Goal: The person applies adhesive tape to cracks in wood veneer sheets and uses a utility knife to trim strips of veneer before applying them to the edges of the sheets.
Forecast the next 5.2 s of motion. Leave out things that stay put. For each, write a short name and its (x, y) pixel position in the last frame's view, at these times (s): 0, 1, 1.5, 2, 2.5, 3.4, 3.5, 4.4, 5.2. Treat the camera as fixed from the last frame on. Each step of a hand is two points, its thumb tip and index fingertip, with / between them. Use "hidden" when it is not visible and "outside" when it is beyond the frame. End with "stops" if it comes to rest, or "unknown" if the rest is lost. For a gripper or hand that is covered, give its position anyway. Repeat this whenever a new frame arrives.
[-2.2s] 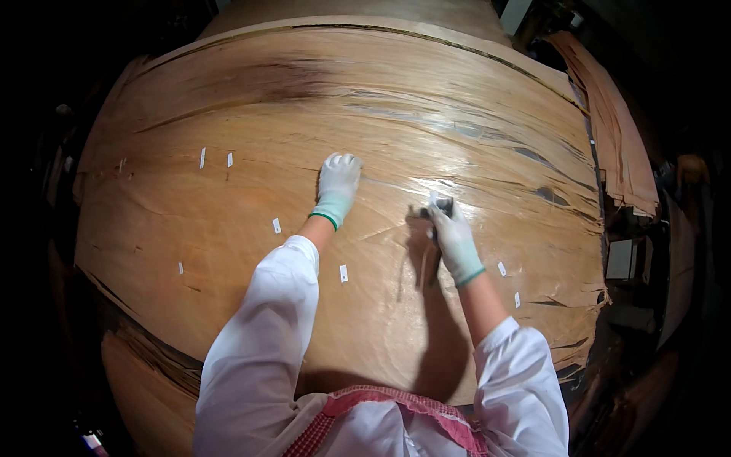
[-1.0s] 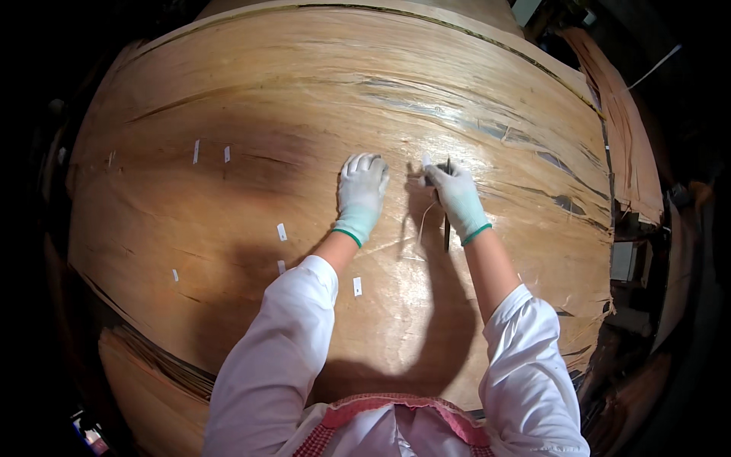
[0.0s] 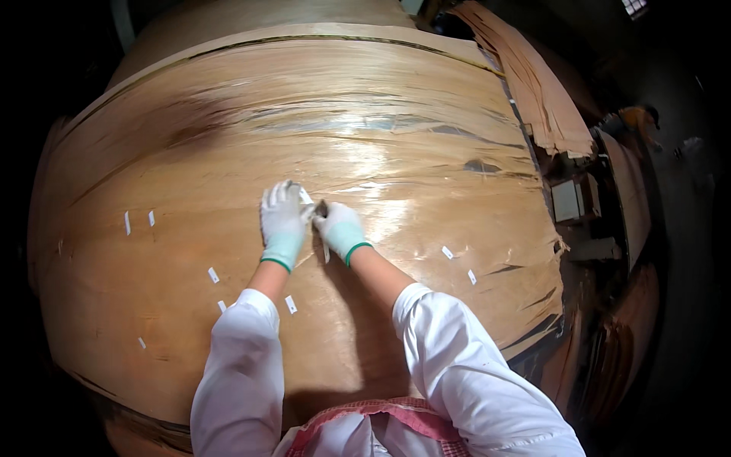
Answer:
dark utility knife: (323, 210) (436, 222) (408, 194) (425, 238) (436, 223) (545, 282) (537, 279) (514, 261) (490, 273)
short piece of white tape: hidden (419, 217) (412, 210) (406, 205) stops
short piece of white tape: hidden hidden hidden (413, 226) (420, 218) (543, 269) (540, 258) (503, 262) (509, 264)
left hand: (304, 202)/(297, 186) (379, 209)/(373, 188) (389, 212)/(399, 198) (388, 207)/(398, 188) (400, 213)/(406, 203) (484, 262)/(484, 256) (498, 268)/(500, 259) (501, 275)/(507, 264) (505, 267)/(505, 249)
right hand: (319, 213)/(326, 213) (419, 215)/(424, 227) (404, 197)/(413, 203) (423, 229)/(424, 239) (427, 223)/(432, 220) (543, 265)/(539, 265) (542, 253)/(539, 256) (507, 260)/(511, 261) (525, 248)/(527, 245)

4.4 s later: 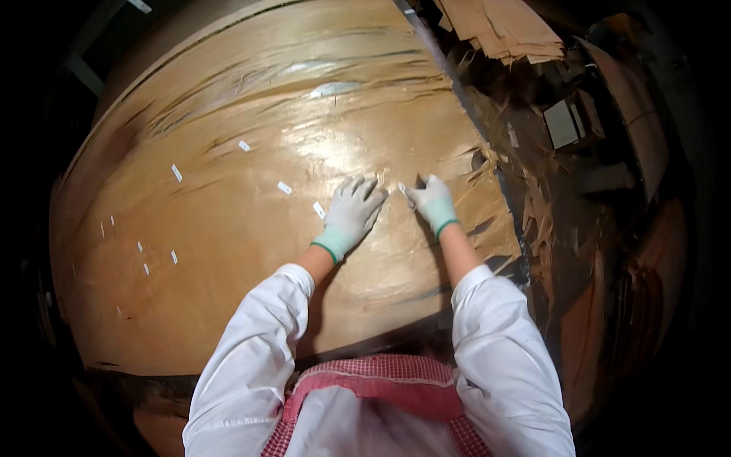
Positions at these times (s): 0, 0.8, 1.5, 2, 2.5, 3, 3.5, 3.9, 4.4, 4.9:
dark utility knife: (420, 185) (363, 204) (304, 225) (207, 206) (410, 313) (513, 362) (576, 278) (564, 202) (531, 111) (492, 46)
short piece of white tape: hidden hidden (268, 249) (179, 221) (180, 231) stops
left hand: (380, 204)/(385, 189) (410, 195)/(408, 173) (181, 253)/(173, 243) (192, 235)/(188, 215) (190, 229)/(189, 217) (431, 219)/(428, 198) (489, 156)/(472, 134) (487, 168)/(470, 146) (480, 153)/(468, 154) (483, 108)/(471, 107)
right hand: (402, 186)/(421, 186) (445, 168)/(448, 164) (290, 231)/(301, 234) (201, 212)/(218, 209) (397, 308)/(398, 307) (507, 356)/(504, 354) (573, 280)/(572, 281) (576, 234)/(573, 233) (542, 122)/(540, 124) (489, 49)/(490, 53)

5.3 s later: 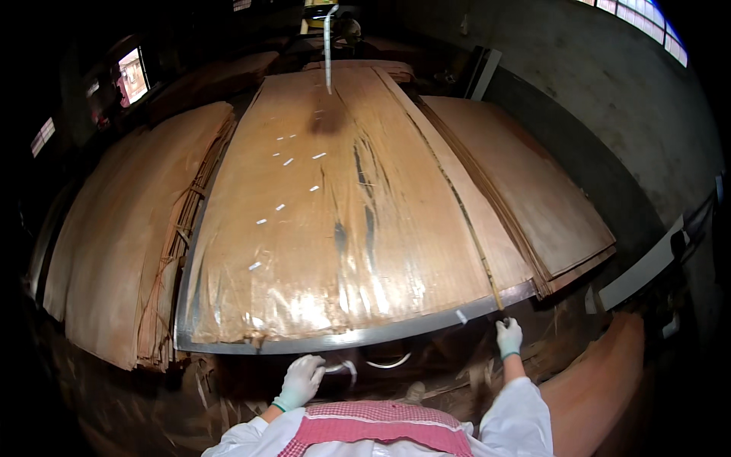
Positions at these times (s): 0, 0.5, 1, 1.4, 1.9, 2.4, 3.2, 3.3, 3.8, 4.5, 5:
dark utility knife: (431, 410) (426, 382) (421, 350) hidden hidden hidden hidden hidden hidden outside outside
long thin wooden stick: (440, 167) (444, 186) (374, 235) (304, 271) (299, 222) hidden hidden hidden hidden hidden hidden
left hand: (323, 370)/(322, 363) (403, 380)/(399, 375) (380, 376)/(376, 383) (334, 440)/(327, 439) outside/(275, 451) outside unknown
right hand: (495, 324)/(503, 321) (471, 312)/(474, 312) (408, 357)/(409, 361) (317, 381)/(319, 382) (298, 309)/(301, 317) (162, 402)/(160, 401) outside outside unknown

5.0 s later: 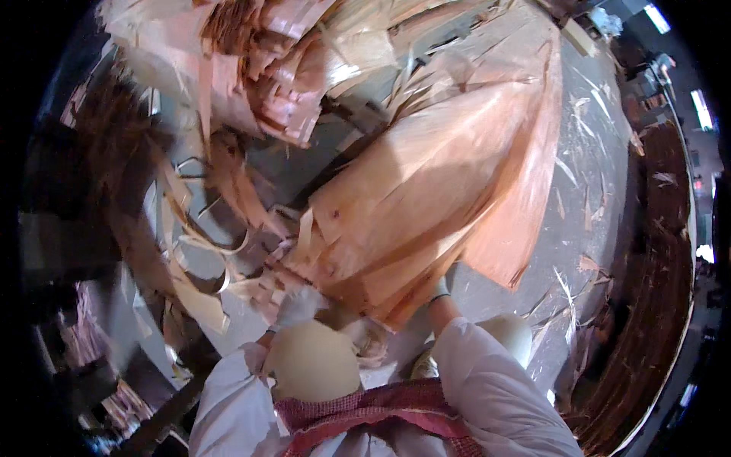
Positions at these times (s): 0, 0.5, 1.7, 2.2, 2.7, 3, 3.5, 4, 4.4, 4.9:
dark utility knife: (424, 302) (424, 307) (431, 318) (438, 322) (490, 248) (380, 226) (403, 214) (411, 260) (415, 269) (426, 304)
long narrow veneer strip: (428, 166) (410, 163) (435, 144) (438, 150) (427, 154) (433, 131) (423, 133) (395, 174) (396, 194) (394, 192)
wide creased veneer sheet: (468, 206) (431, 208) (461, 197) (451, 200) (435, 219) (432, 209) (458, 213) (450, 216) (449, 227) (621, 168)
left hand: (322, 300)/(314, 293) (321, 232)/(313, 230) (324, 257)/(327, 261) (358, 262)/(355, 256) (357, 300)/(346, 297) (363, 306)/(362, 300) (356, 301)/(346, 294) (255, 288)/(259, 284) (318, 277)/(311, 267) (302, 280)/(297, 276)
right hand: (437, 257)/(420, 254) (415, 266)/(417, 267) (430, 285)/(433, 281) (442, 288)/(441, 286) (476, 245)/(480, 239) (370, 179)/(371, 180) (397, 170)/(395, 170) (404, 224)/(403, 227) (404, 247)/(403, 249) (372, 357)/(378, 347)

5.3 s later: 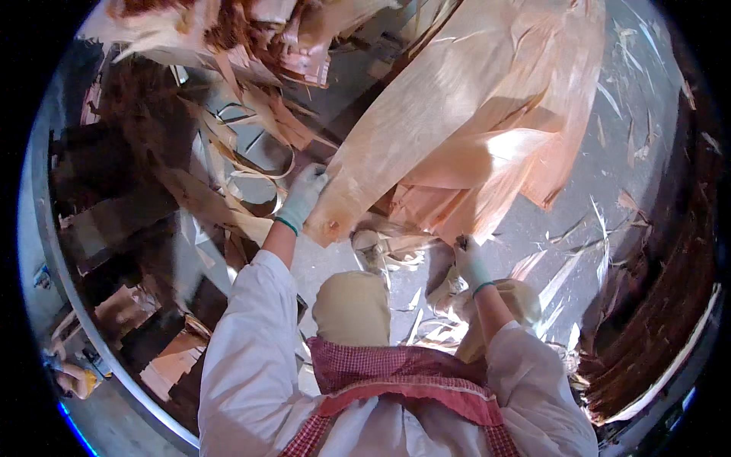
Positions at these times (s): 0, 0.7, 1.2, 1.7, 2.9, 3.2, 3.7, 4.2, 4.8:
dark utility knife: (463, 243) (596, 293) (652, 393) outside outside outside (512, 456) outside outside
long narrow veneer strip: (417, 109) (613, 56) (686, 217) (631, 454) outside outside (576, 454) hidden hidden
left hand: (328, 177)/(329, 172) (540, 361)/(534, 336) (582, 440)/(582, 421) (605, 388)/(651, 353) unknown
right hand: (455, 245)/(459, 237) (596, 285)/(589, 267) (661, 376)/(655, 367) outside outside outside (535, 456)/(540, 445) outside outside

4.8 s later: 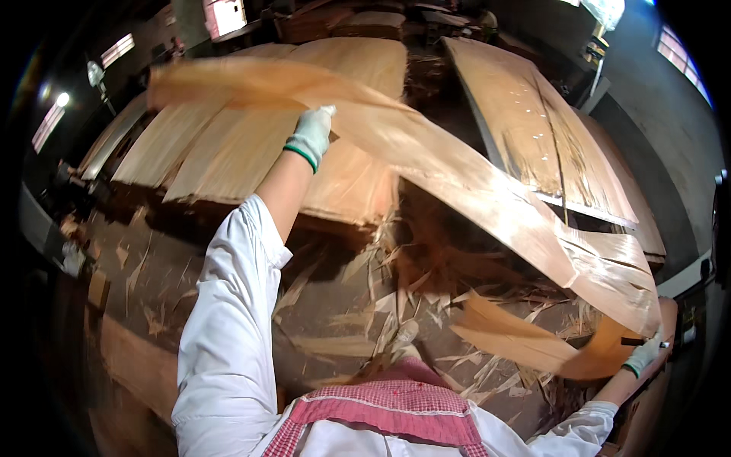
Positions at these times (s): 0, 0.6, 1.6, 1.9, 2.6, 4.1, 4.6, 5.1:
dark utility knife: (640, 342) (656, 198) hidden hidden (514, 77) hidden hidden hidden
long narrow veneer strip: (480, 189) (517, 98) (506, 89) (496, 82) (484, 38) (473, 77) (489, 90) (489, 103)
left hand: (315, 103)/(314, 106) (386, 65)/(385, 68) (438, 50)/(432, 56) (435, 45)/(432, 48) (474, 21)/(475, 23) (446, 53)/(449, 56) (453, 56)/(454, 61) (453, 61)/(453, 62)
right hand: (656, 317)/(654, 314) (671, 172)/(668, 175) unknown

